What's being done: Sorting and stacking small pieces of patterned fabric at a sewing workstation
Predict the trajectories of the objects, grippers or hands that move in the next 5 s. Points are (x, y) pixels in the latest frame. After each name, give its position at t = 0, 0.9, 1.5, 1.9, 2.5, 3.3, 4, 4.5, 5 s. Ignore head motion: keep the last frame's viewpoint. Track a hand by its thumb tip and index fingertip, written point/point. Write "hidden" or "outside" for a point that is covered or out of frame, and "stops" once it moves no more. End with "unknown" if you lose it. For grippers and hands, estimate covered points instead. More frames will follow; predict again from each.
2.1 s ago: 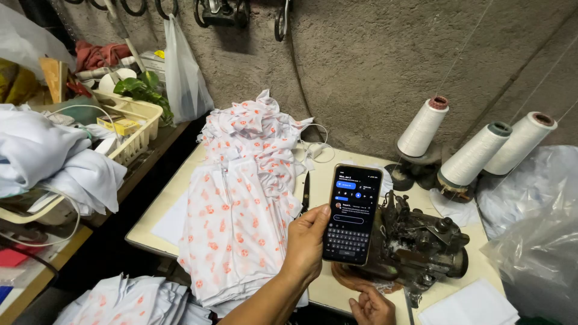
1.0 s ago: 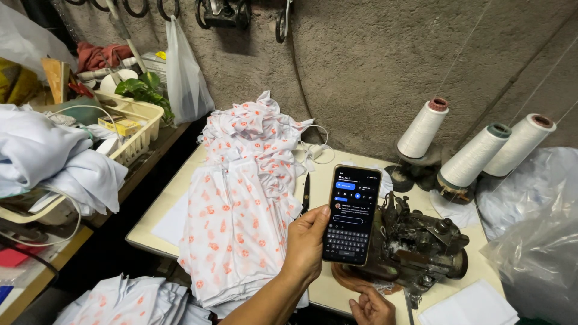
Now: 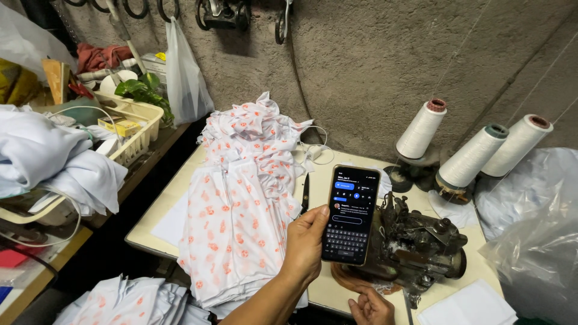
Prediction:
black smartphone: (350, 216) (351, 217) (351, 217) (350, 218) (350, 218) (349, 224) (343, 241) stops
left hand: (327, 208)/(337, 209) (327, 209)/(338, 209) (328, 210)/(337, 209) (327, 210)/(337, 210) (327, 211)/(337, 211) (325, 218)/(335, 215) (320, 235)/(330, 234) (320, 260)/(332, 232) (337, 260)/(331, 237)
right hand: (350, 299)/(353, 288) (350, 300)/(353, 291) (350, 300)/(353, 293) (349, 299)/(352, 293) (349, 300)/(351, 295) (364, 305)/(353, 298) (357, 269)/(349, 246) stops

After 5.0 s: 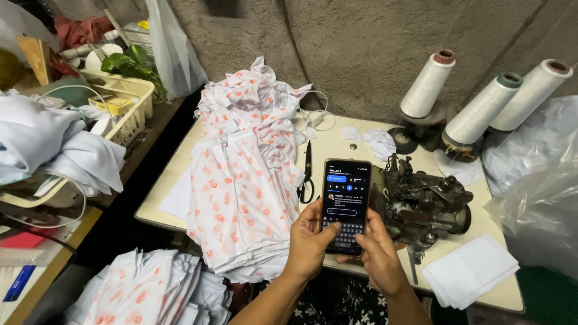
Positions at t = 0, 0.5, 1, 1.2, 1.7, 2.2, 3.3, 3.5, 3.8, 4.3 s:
left hand: (338, 223)/(332, 201) (327, 226)/(331, 201) (328, 229)/(332, 200) (328, 230)/(332, 202) (328, 229)/(332, 203) (318, 210)/(332, 200) (327, 205)/(337, 200) (327, 200)/(336, 194) (328, 202)/(336, 195) (325, 195)/(334, 190)
right hand: (358, 234)/(353, 210) (351, 252)/(355, 208) (347, 235)/(349, 216) (342, 230)/(349, 214) (363, 222)/(352, 220) (370, 224)/(354, 220) (369, 232)/(358, 207) (348, 244)/(358, 205) (345, 242)/(353, 207) (381, 212)/(363, 205)

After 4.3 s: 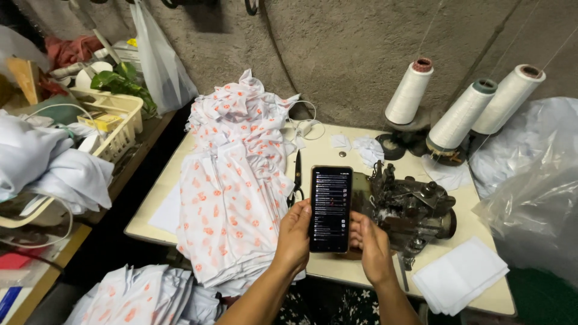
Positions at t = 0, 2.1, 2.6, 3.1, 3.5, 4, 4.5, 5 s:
black smartphone: (331, 209) (347, 104) (349, 111) stops
white garment with orange print: hidden hidden (262, 138) (262, 128) (276, 139) (265, 206) (243, 175) (258, 227)
left hand: (310, 205)/(319, 200) (331, 114)/(327, 109) (270, 131)/(262, 122) (246, 79)/(249, 88) (238, 56)/(249, 62) (217, 125)/(234, 125) (160, 172)/(192, 156) (290, 269)/(297, 243)

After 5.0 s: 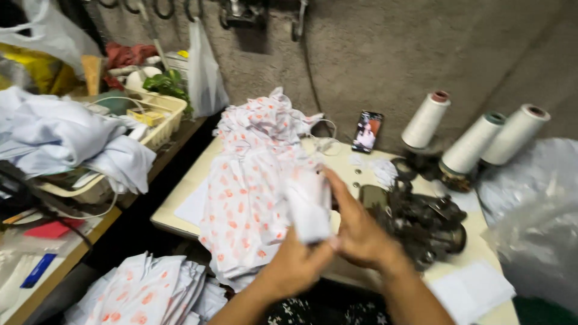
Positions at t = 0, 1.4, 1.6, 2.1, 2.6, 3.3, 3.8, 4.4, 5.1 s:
white garment with orange print: (305, 203) (390, 313) (381, 295) outside (386, 300) (354, 271) (350, 272) (358, 296) (367, 300)
left hand: (331, 241)/(335, 223) (374, 273)/(378, 255) (348, 247)/(340, 241) (446, 294)/(455, 286) (452, 264)/(454, 256) (372, 215)/(376, 212) (377, 215)/(375, 212) (383, 242)/(380, 235) (382, 251)/(393, 234)
right hand: (329, 241)/(327, 172) (464, 321)/(456, 308) (471, 282)/(466, 276) (442, 269)/(447, 260) (387, 294)/(406, 288) (377, 287)/(376, 283) (364, 302)/(370, 302) outside outside/(370, 324)

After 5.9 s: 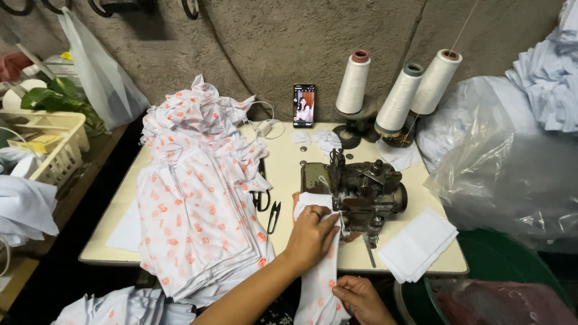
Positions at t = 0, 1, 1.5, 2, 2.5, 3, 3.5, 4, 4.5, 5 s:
white garment with orange print: (321, 271) (318, 235) (321, 233) (322, 236) (329, 246) (326, 249) (329, 246) (332, 242) (323, 239) (321, 238)
left hand: (338, 226)/(337, 211) (337, 227)/(333, 208) (338, 216)/(321, 175) (310, 288)/(309, 283) (329, 285)/(325, 277) (368, 313)/(370, 305) (360, 320)/(368, 311) (299, 227)/(296, 237) (310, 237)/(309, 229) (307, 228)/(306, 222)
right hand: (333, 288)/(334, 292) (338, 244)/(337, 247) (345, 263)/(342, 261) (355, 299)/(352, 287) (380, 290)/(384, 285) (376, 310)/(373, 298) (374, 312)/(379, 305) (394, 306)/(406, 287) (362, 308)/(358, 300) (363, 307)/(360, 300)

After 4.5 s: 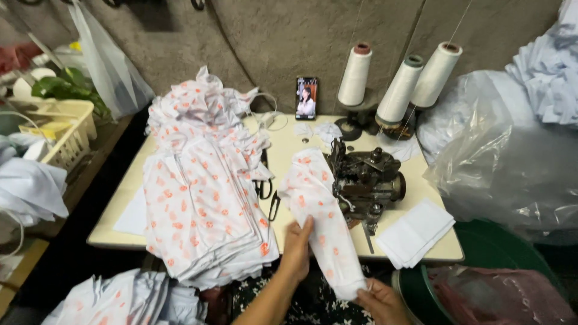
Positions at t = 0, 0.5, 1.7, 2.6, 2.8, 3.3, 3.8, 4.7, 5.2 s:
white garment with orange print: (323, 224) (321, 223) (319, 220) (321, 216) (320, 213) (316, 197) (314, 188) (317, 181) (309, 167)
left hand: (311, 218)/(310, 213) (308, 210)/(307, 206) (296, 202)/(283, 202) (337, 213)/(336, 198) (339, 213)/(339, 197) (337, 213)/(337, 199) (335, 215)/(339, 200) (320, 148)/(314, 146) (299, 122)/(295, 127)
right hand: (360, 291)/(356, 284) (360, 291)/(358, 284) (362, 294)/(362, 291) (367, 302)/(363, 294) (356, 298)/(355, 294) (331, 269)/(330, 265) (331, 248)/(336, 245) (337, 218)/(335, 206) (334, 216)/(334, 198)

